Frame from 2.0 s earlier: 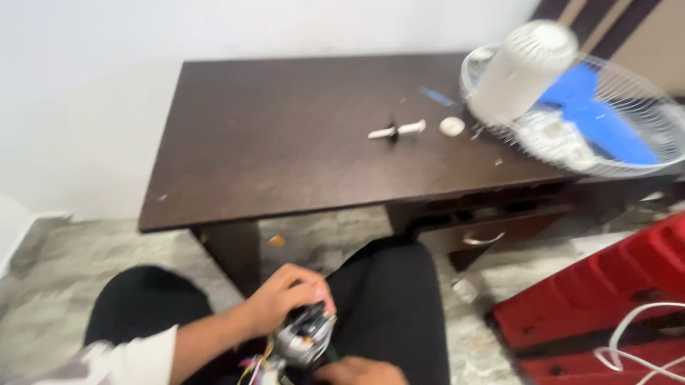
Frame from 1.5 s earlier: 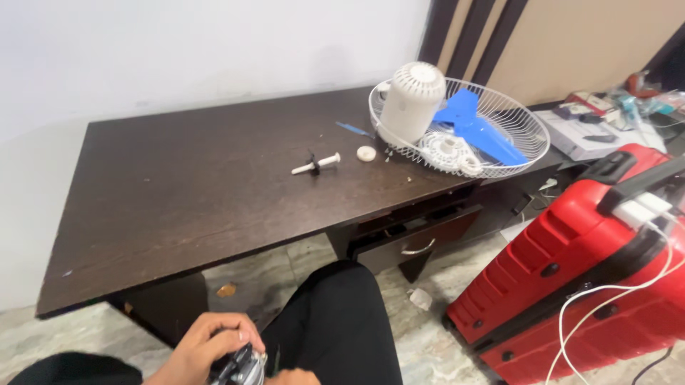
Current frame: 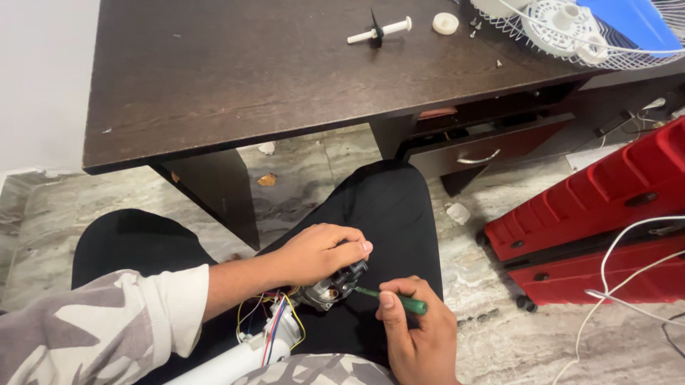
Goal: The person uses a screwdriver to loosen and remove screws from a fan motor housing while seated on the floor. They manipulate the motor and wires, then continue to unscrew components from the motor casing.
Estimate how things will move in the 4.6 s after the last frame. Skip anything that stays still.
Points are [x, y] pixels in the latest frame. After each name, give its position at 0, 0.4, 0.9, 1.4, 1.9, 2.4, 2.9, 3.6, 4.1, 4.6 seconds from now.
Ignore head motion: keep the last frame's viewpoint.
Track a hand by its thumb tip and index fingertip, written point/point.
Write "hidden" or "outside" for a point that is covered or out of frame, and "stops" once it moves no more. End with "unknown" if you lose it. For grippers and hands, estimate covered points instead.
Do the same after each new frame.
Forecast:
green-handled screwdriver: [394, 301] [393, 297] [394, 299] [394, 301] [401, 287] [391, 284] [378, 292] [367, 299] [357, 298] [352, 294]
fan motor with wires and white stand: [330, 284] [331, 283] [332, 287] [353, 292] [340, 292] [336, 288] [339, 289] [340, 285] [328, 280] [321, 277]
left hand: [367, 249]/[358, 263] [371, 251]/[360, 262] [373, 253]/[364, 264] [379, 266]/[367, 276] [380, 260]/[372, 272] [378, 258]/[370, 269] [382, 263]/[359, 265] [369, 286]/[355, 263] [355, 273]/[342, 261] [350, 263]/[335, 264]
right hand: [384, 292]/[385, 291] [385, 286]/[385, 290] [383, 286]/[383, 290] [369, 283]/[378, 287] [377, 285]/[416, 249] [370, 280]/[395, 258] [392, 290]/[398, 300] [375, 300]/[380, 312] [361, 303]/[367, 310] [362, 307]/[374, 304]

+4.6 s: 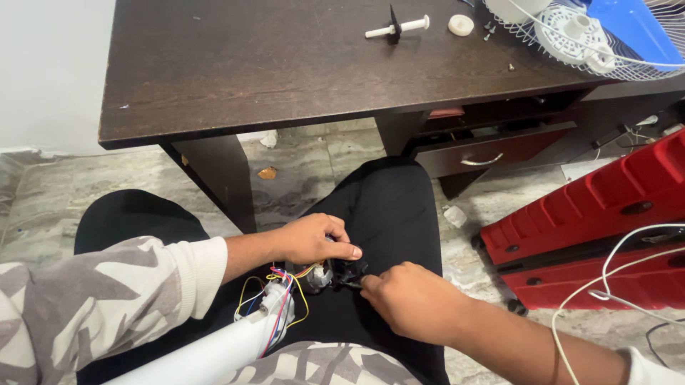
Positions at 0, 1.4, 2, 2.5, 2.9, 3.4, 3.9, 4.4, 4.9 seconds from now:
green-handled screwdriver: [358, 286] [372, 292] [356, 285] [353, 282] [352, 284] [351, 286] [361, 292] [370, 292] [360, 290]
right hand: [367, 298]/[379, 296] [380, 284]/[369, 303] [364, 284]/[363, 295] [365, 297]/[373, 298] [364, 301]/[376, 301] [362, 295]/[377, 293] [368, 306]/[371, 298] [371, 291]/[379, 289] [372, 290]/[371, 298]

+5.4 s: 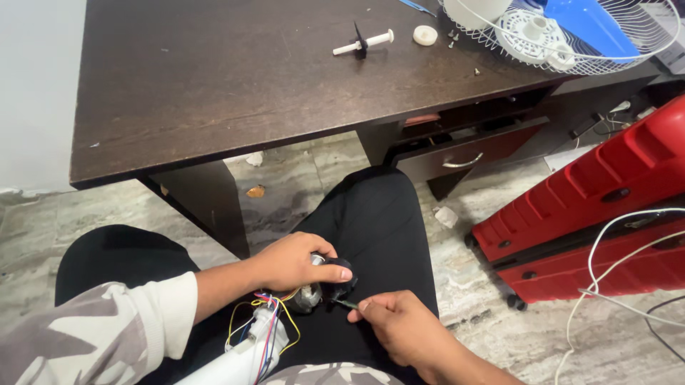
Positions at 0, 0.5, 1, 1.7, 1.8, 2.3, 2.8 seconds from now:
green-handled screwdriver: [352, 306] [346, 304] [342, 304] [362, 302] [354, 298] [371, 310] [373, 307]
left hand: [345, 280]/[329, 270] [341, 278]/[326, 276] [341, 279]/[324, 277] [333, 264]/[319, 266] [332, 261]/[319, 266] [333, 279]/[338, 260] [331, 283]/[330, 276]
right hand: [365, 305]/[357, 323] [355, 309]/[355, 314] [369, 324]/[353, 298] [354, 299]/[367, 295] [357, 293]/[371, 294] [357, 299]/[368, 297] [359, 297]/[369, 301]

